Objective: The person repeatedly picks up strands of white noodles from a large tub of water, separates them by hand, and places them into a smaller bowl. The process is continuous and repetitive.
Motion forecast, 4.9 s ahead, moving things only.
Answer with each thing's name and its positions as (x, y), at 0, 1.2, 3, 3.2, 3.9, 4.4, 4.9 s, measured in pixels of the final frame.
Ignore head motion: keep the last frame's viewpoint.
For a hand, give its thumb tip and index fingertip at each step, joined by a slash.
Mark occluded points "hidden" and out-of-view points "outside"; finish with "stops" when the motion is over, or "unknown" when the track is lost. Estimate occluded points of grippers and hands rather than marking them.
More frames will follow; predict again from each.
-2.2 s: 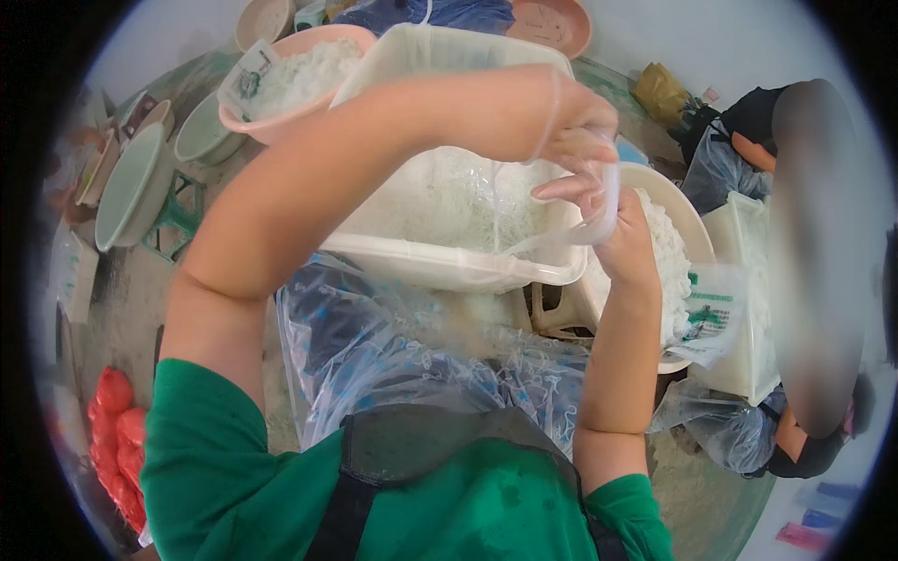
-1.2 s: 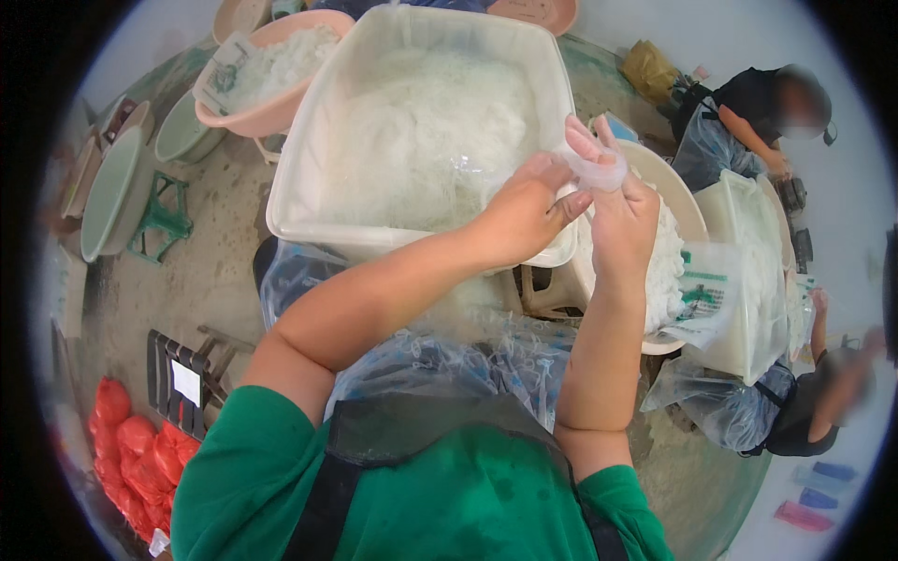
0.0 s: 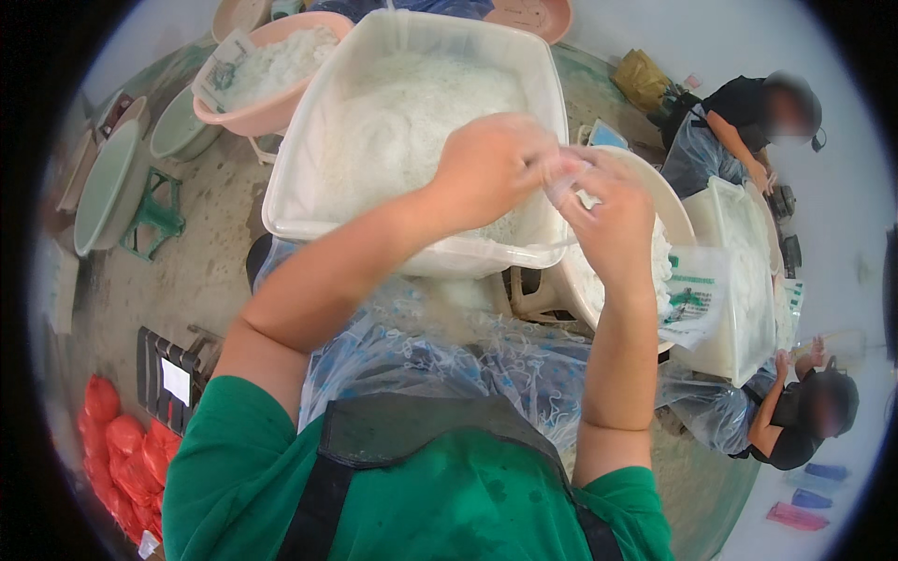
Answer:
bunch of white noodles: (561, 168) (569, 216) (554, 204) (553, 203) (586, 213) (551, 201) (576, 203)
left hand: (580, 160)/(550, 151) (521, 80)/(531, 107) (584, 194)/(566, 187) (561, 140)/(538, 136) (560, 217)/(551, 250) (536, 195)/(512, 196) (533, 233)/(555, 195)
right hand: (557, 188)/(556, 173) (552, 196)/(544, 173) (547, 195)/(540, 183) (542, 190)/(527, 171) (601, 196)/(586, 171) (543, 213)/(539, 208) (580, 207)/(571, 199)

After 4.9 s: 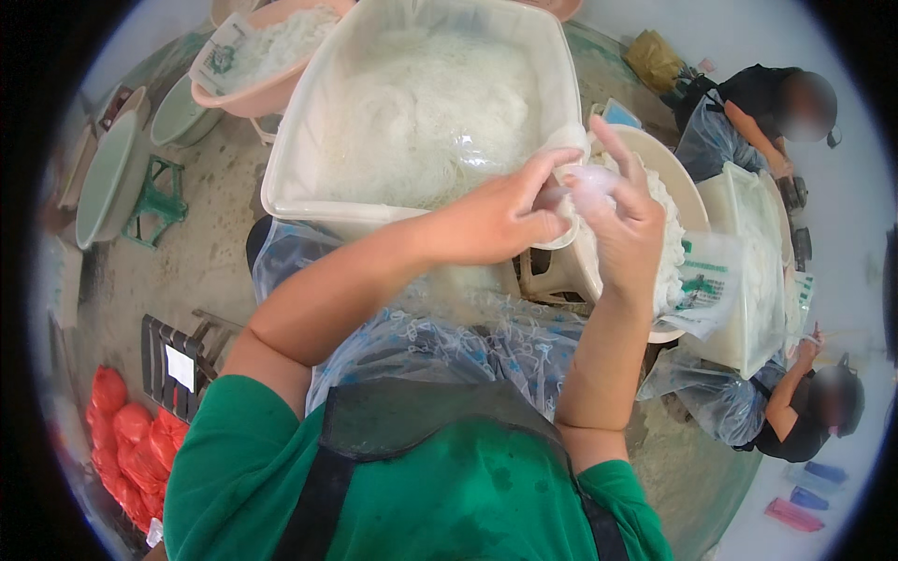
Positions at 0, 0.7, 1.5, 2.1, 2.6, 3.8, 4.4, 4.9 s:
bunch of white noodles: (589, 182) (672, 193) hidden hidden hidden hidden hidden hidden
bunch of white noodles: hidden hidden (453, 239) (460, 257) (567, 160) (641, 106) (715, 188) (667, 150)
left hand: (543, 213)/(566, 173) (467, 133)/(464, 138) (400, 235)/(395, 232) (457, 218)/(470, 240) (602, 123)/(573, 111) (591, 142)/(585, 141) (537, 200)/(529, 202) (605, 162)/(623, 145)
right hand: (594, 187)/(584, 178) (708, 172)/(699, 159) (455, 262)/(463, 260) (475, 277)/(472, 270) (559, 126)/(556, 110) (661, 101)/(654, 103) unknown

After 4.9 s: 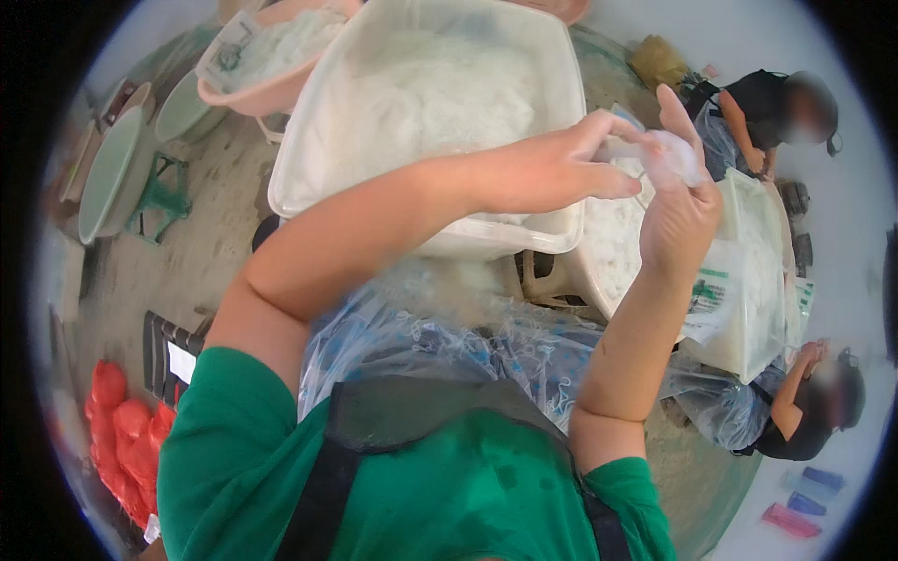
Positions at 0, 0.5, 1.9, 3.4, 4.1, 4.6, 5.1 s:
bunch of white noodles: (671, 157) (648, 202) hidden hidden hidden hidden hidden
bunch of white noodles: hidden hidden (464, 231) (599, 164) (634, 173) hidden hidden
bunch of white noodles: hidden hidden hidden hidden hidden (410, 234) (484, 188)
left hand: (610, 168)/(627, 151) (559, 192)/(562, 199) (445, 258)/(453, 275) (546, 156)/(535, 192) (531, 196)/(530, 206) (362, 208)/(366, 214) (457, 129)/(476, 150)
right hand: (660, 147)/(661, 119) (737, 173)/(729, 168) (506, 217)/(506, 215) (619, 145)/(582, 136) (686, 168)/(666, 143) (588, 224)/(616, 198) (470, 216)/(470, 196)

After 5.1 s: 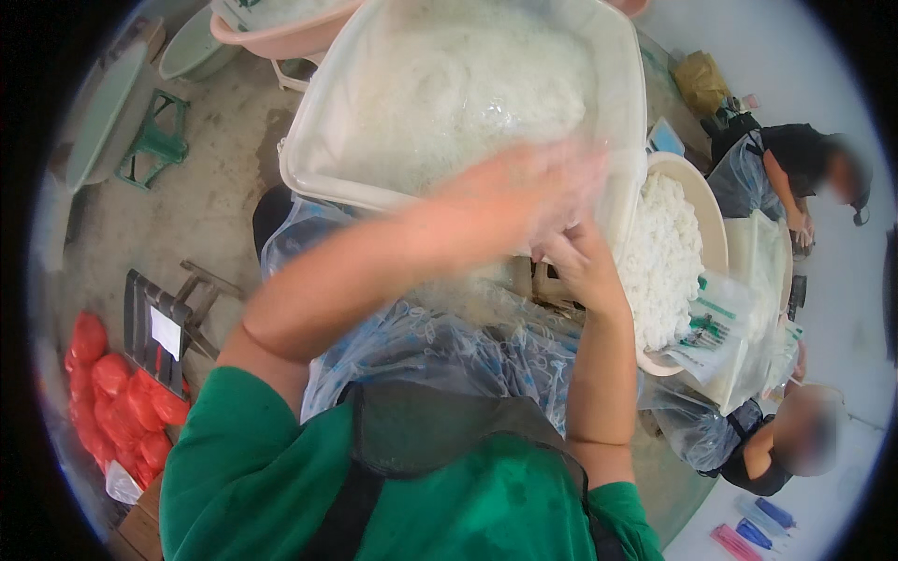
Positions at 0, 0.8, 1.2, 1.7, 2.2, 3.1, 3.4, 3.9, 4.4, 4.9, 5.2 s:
bunch of white noodles: (561, 217) (654, 193) (703, 182) (630, 237) (679, 259) (696, 216) (707, 241) (675, 231) (687, 257) (733, 263) hidden
left hand: (565, 152)/(570, 176) (520, 101)/(503, 118) (593, 181)/(582, 212) (675, 209)/(648, 210) (760, 280)/(727, 243) (670, 253)/(664, 221) (667, 225)/(649, 255) (671, 215)/(640, 203) (659, 276)/(667, 245) (619, 225)/(610, 226) (442, 151)/(437, 160)
right hand: (531, 237)/(530, 210) (505, 242)/(508, 244) (757, 191)/(743, 175) (632, 231)/(632, 202) (677, 199)/(683, 172) (711, 219)/(699, 202) (741, 236)/(717, 203) (667, 236)/(660, 231) (701, 264)/(690, 249) (784, 270)/(784, 264) (680, 254)/(708, 233)

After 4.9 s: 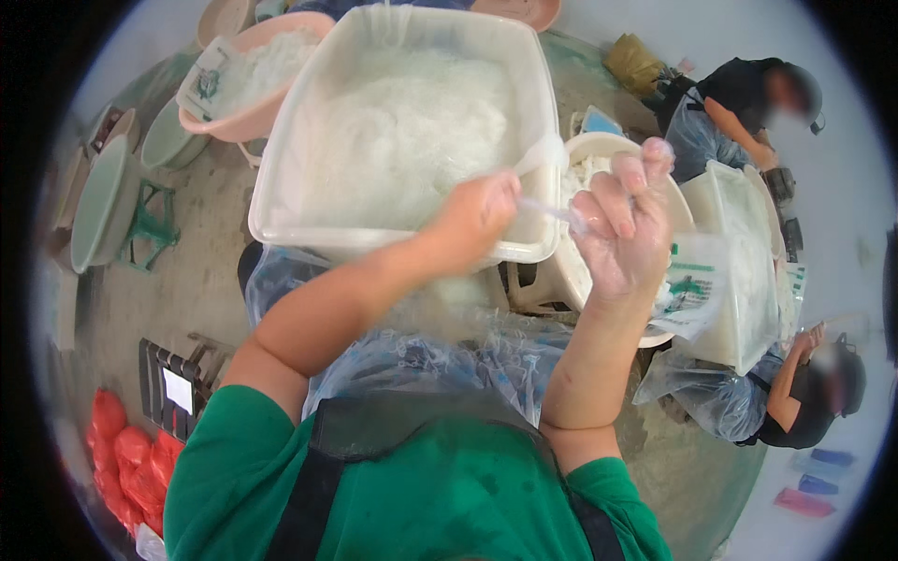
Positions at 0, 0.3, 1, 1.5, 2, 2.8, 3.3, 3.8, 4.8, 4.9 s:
bunch of white noodles: hidden (395, 234) (466, 185) (460, 180) (456, 177) (566, 167) (554, 192) (538, 173) (590, 188) (601, 191)
left hand: (503, 195)/(503, 201) (360, 185)/(356, 193) (463, 153)/(474, 182) (427, 122)/(429, 140) (432, 123)/(431, 139) (447, 146)/(455, 158) (550, 219)/(534, 212) (538, 212)/(528, 201) (500, 209)/(507, 225) (513, 225)/(509, 239)
right hand: (671, 163)/(658, 153) (573, 201)/(595, 171) (456, 196)/(448, 193) (482, 191)/(478, 178) (474, 173)/(481, 180) (607, 138)/(591, 145) (543, 167)/(546, 130) (535, 163)/(523, 156) (640, 171)/(624, 157) (645, 166)/(629, 163)

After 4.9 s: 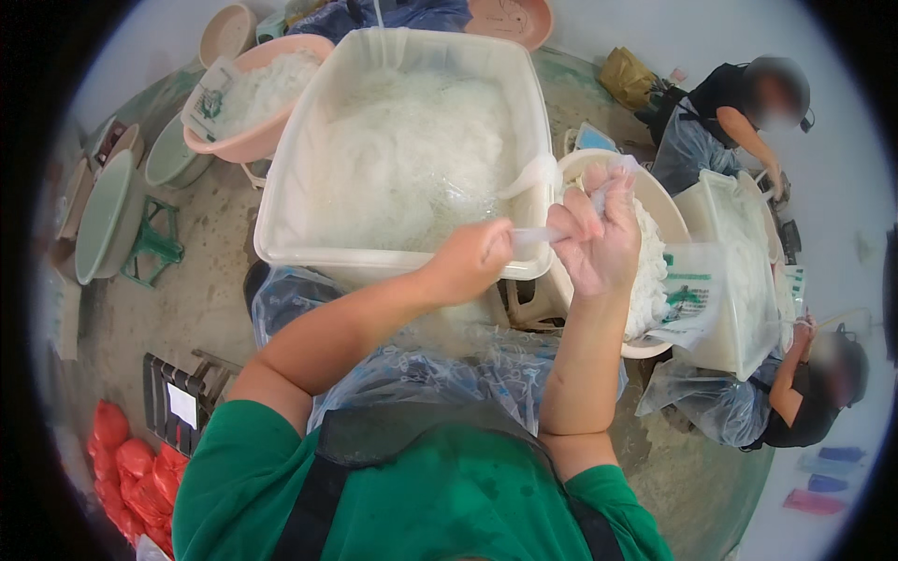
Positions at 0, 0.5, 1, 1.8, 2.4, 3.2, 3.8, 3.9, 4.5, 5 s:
bunch of white noodles: hidden (526, 161) (457, 125) (458, 195) (511, 190) (542, 182) (518, 192) (521, 190) (551, 203) (626, 182)
left hand: (507, 239)/(504, 253) (541, 124)/(530, 151) (338, 7)/(325, 36) (425, 144)/(426, 163) (478, 197)/(473, 194) (527, 216)/(515, 182) (520, 180)/(493, 199) (511, 173)/(493, 193) (519, 227)/(537, 205) (454, 197)/(460, 210)
right hand: (630, 177)/(614, 175) (559, 210)/(570, 198) (534, 205)/(539, 204) (485, 184)/(487, 199) (540, 191)/(533, 193) (539, 176)/(528, 173) (522, 199)/(520, 195) (517, 202)/(517, 201) (552, 199)/(538, 188) (648, 204)/(638, 209)

